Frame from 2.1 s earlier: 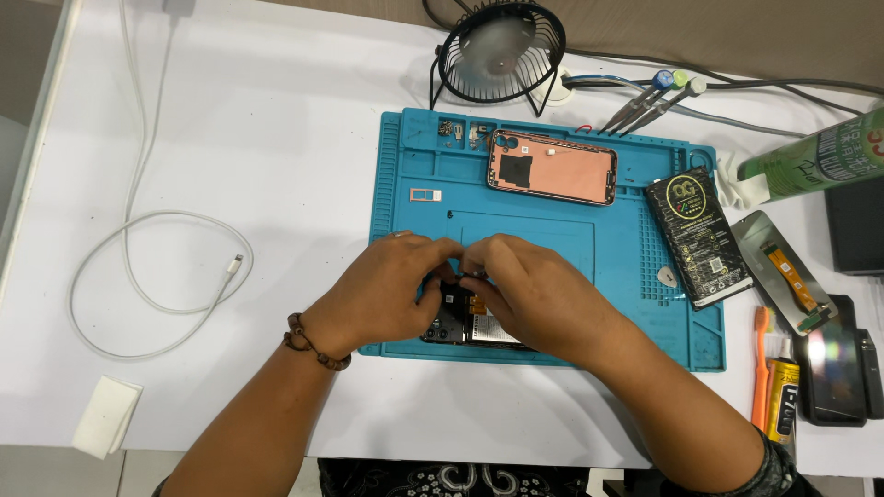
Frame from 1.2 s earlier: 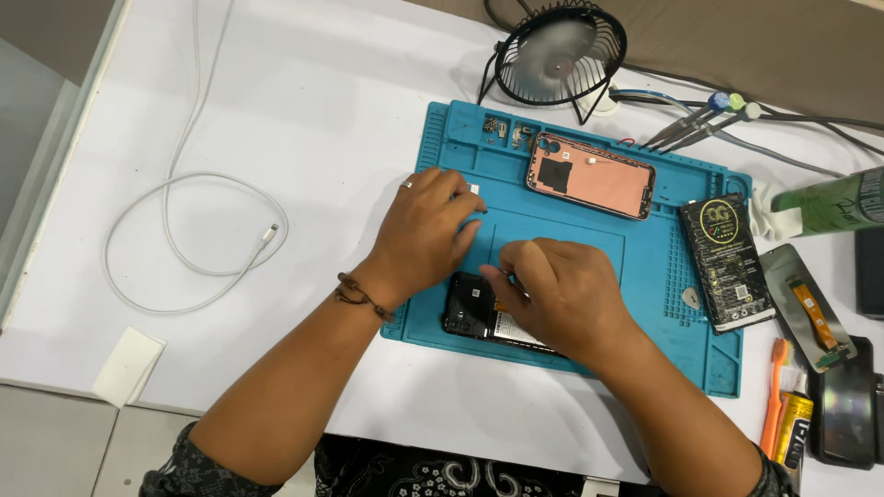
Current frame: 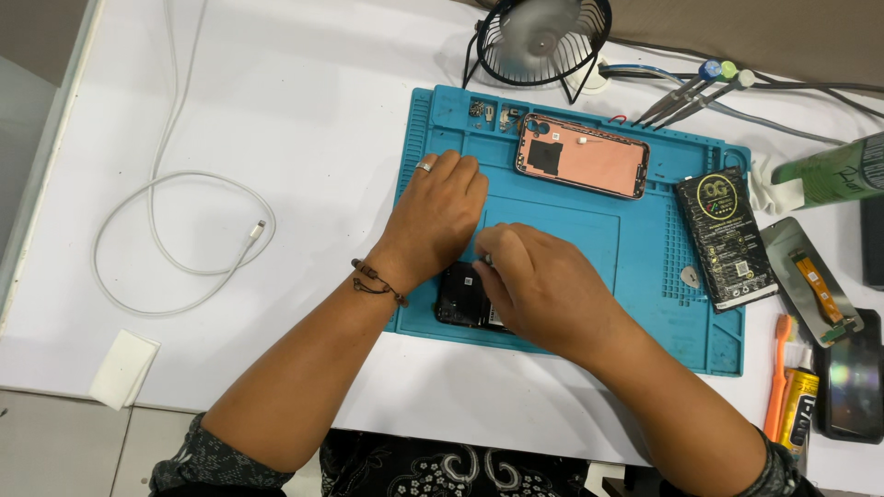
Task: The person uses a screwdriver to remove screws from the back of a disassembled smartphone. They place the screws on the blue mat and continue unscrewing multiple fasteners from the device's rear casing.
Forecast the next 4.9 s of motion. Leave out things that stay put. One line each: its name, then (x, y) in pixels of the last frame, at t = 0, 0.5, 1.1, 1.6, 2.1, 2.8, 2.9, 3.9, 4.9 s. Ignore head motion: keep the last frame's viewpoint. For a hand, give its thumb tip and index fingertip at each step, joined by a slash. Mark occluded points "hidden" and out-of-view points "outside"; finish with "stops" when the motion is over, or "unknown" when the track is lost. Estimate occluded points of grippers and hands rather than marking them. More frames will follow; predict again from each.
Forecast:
silver precision screwdriver: (486, 258) (525, 244) (576, 225) (596, 224) (585, 231) (476, 242) (474, 244) hidden hidden
left hand: (479, 187)/(468, 202) (481, 199)/(472, 207) (473, 202)/(480, 189) (498, 222)/(500, 202) (498, 225)/(495, 207) (436, 277)/(463, 235) (435, 278)/(460, 237) (435, 274)/(452, 245) (435, 264)/(452, 232)
right hand: (478, 261)/(485, 256) (475, 271)/(476, 249) (557, 228)/(590, 197) (588, 229)/(644, 206) (560, 238)/(614, 222) (472, 251)/(479, 240) (467, 253)/(477, 243) (435, 264)/(449, 251) (452, 262)/(461, 264)

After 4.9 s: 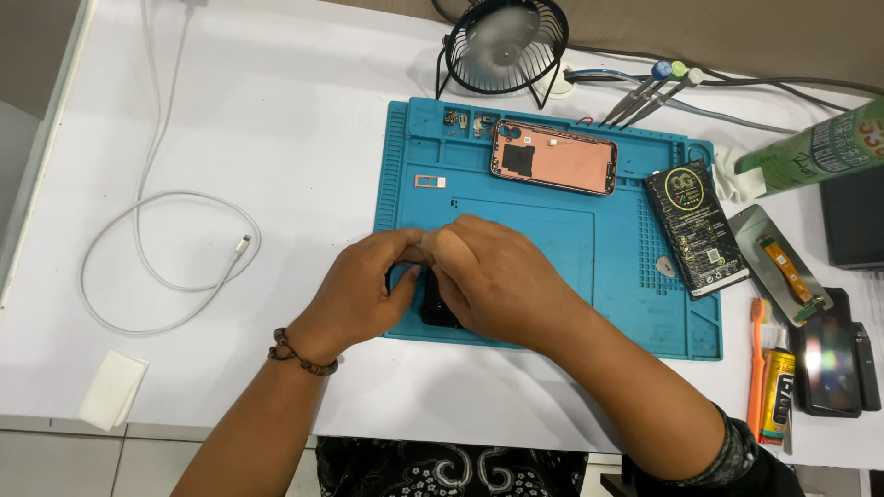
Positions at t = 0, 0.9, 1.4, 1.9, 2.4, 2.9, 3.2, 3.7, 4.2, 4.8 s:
silver precision screwdriver: hidden (429, 255) (616, 229) (601, 237) (614, 232) (510, 274) (508, 277) (505, 276) (475, 278) (447, 264)
left hand: (418, 266)/(432, 235) (415, 267)/(424, 236) (445, 221)/(453, 206) (453, 204)/(460, 208) (464, 249)/(468, 246) (422, 275)/(413, 250) (421, 270)/(411, 251) (423, 268)/(409, 252) (435, 287)/(426, 262) (421, 293)/(434, 270)
right hand: (432, 262)/(440, 263) (422, 263)/(429, 260) (602, 221)/(648, 202) (590, 231)/(626, 211) (605, 230)/(651, 208) (498, 285)/(545, 265) (503, 287)/(549, 274) (497, 288)/(540, 279) (469, 277)/(494, 272) (442, 273)/(446, 264)

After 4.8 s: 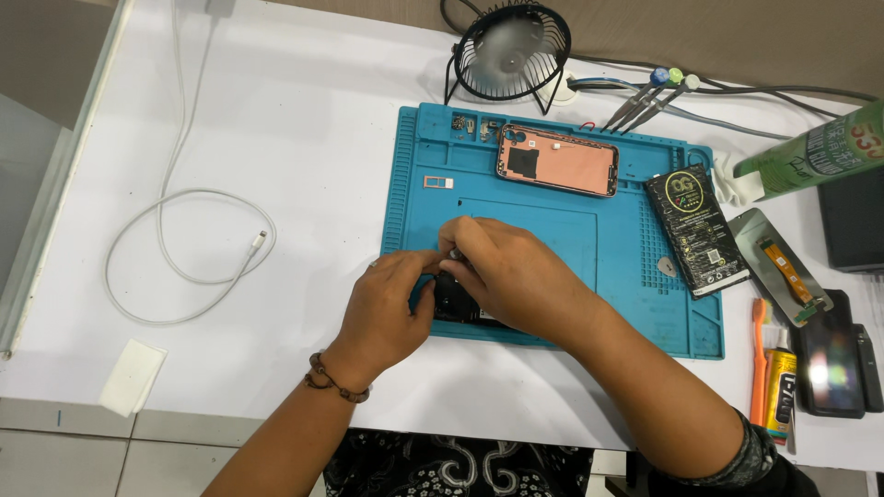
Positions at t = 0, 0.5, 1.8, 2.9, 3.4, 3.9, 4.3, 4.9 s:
silver precision screwdriver: (454, 254) (439, 259) hidden hidden hidden hidden (590, 226) (574, 244)
left hand: (428, 285)/(441, 263) (429, 284)/(436, 260) (456, 211)/(453, 210) (458, 202)/(451, 201) (458, 208)/(456, 208) (458, 211)/(472, 193) (457, 216)/(471, 181) (472, 258)/(482, 217)
right hand: (449, 263)/(453, 253) (435, 264)/(446, 255) (436, 272)/(430, 268) (452, 261)/(441, 259) (445, 268)/(431, 260) (448, 268)/(460, 257) (584, 226)/(618, 205) (567, 249)/(603, 222)

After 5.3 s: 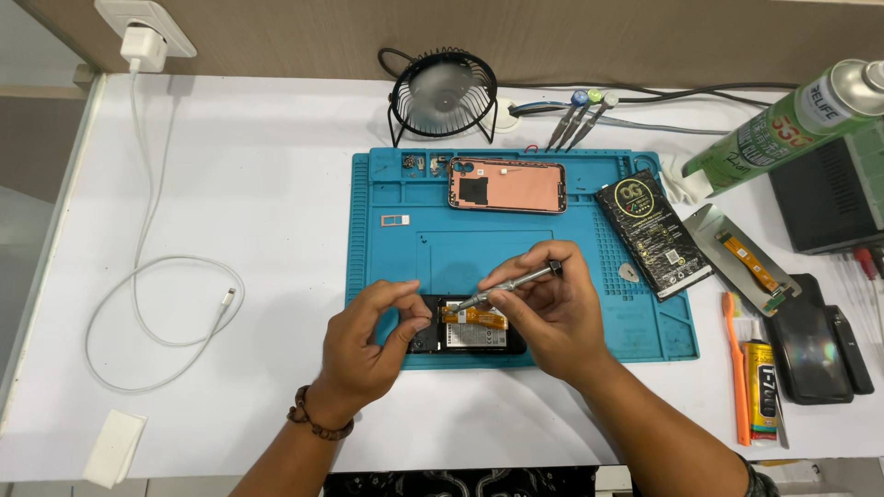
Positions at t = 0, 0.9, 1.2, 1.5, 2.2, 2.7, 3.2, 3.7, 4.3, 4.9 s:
silver precision screwdriver: (508, 286) (474, 316) (440, 332) (440, 335) hidden hidden hidden hidden hidden hidden
left hand: (424, 317)/(420, 284) (436, 330)/(442, 302) (435, 368)/(438, 321) (433, 367)/(434, 322) (421, 357)/(425, 311) (434, 240)/(431, 232) (422, 241)/(426, 247) (421, 230)/(420, 236) (424, 238)/(433, 225) (428, 239)/(440, 219)
right hand: (498, 295)/(527, 263) (475, 321)/(495, 313) (452, 343)/(460, 333) (448, 343)/(456, 334) (428, 360)/(429, 344) (424, 347)/(446, 356) (426, 356)/(436, 339) (431, 348)/(433, 339) (431, 357)/(428, 350) (433, 355)/(425, 332)

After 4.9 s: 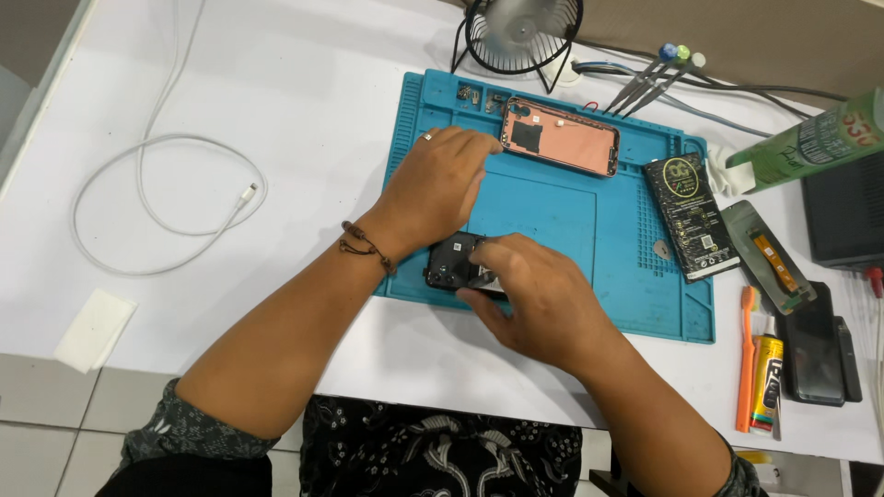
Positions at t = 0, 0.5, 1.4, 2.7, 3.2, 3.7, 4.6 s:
silver precision screwdriver: hidden (481, 278) (539, 254) (441, 237) hidden hidden hidden
left hand: (478, 170)/(496, 150) (455, 213)/(442, 180) (446, 284)/(434, 264) (436, 282)/(433, 246) (431, 281)/(427, 247) stops
right hand: (469, 288)/(473, 256) (479, 284)/(476, 266) (518, 271)/(568, 230) (447, 252)/(448, 235) (454, 258)/(441, 237) (429, 234)/(463, 239) (453, 230)/(436, 235)

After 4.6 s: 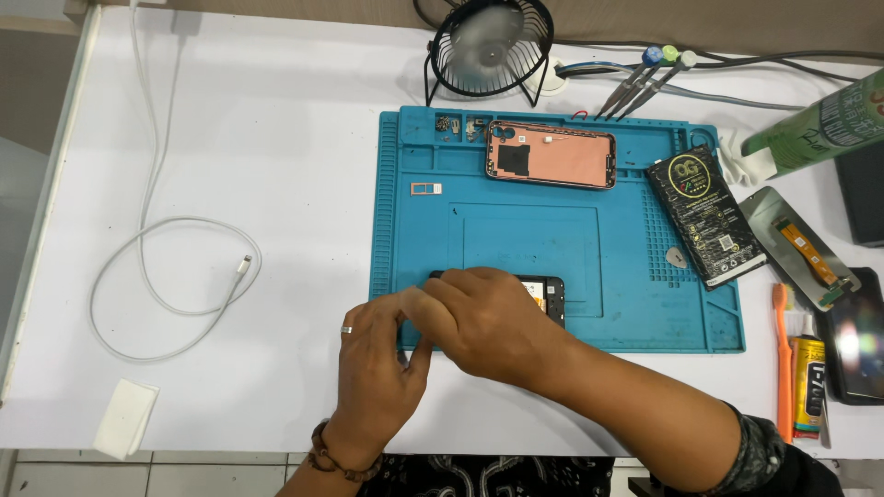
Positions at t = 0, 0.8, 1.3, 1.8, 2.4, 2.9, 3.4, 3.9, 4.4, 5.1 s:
silver precision screwdriver: hidden hidden (597, 240) (587, 242) (589, 246) (542, 297) (538, 299) (468, 323) (442, 321) hidden
left hand: (429, 327)/(415, 303) (427, 332)/(416, 306) (437, 246)/(443, 226) (451, 208)/(456, 209) (445, 269)/(432, 258) (441, 313)/(425, 274) (443, 313)/(424, 278) (442, 334)/(440, 300) (441, 350)/(436, 309) (427, 324)/(439, 291)
right hand: (436, 292)/(419, 302) (435, 305)/(419, 311) (582, 233)/(632, 200) (568, 236)/(607, 206) (572, 250)/(620, 215) (525, 310)/(575, 280) (520, 311)/(570, 288) (471, 320)/(487, 313) (446, 334)/(455, 319) (436, 333)/(442, 323)

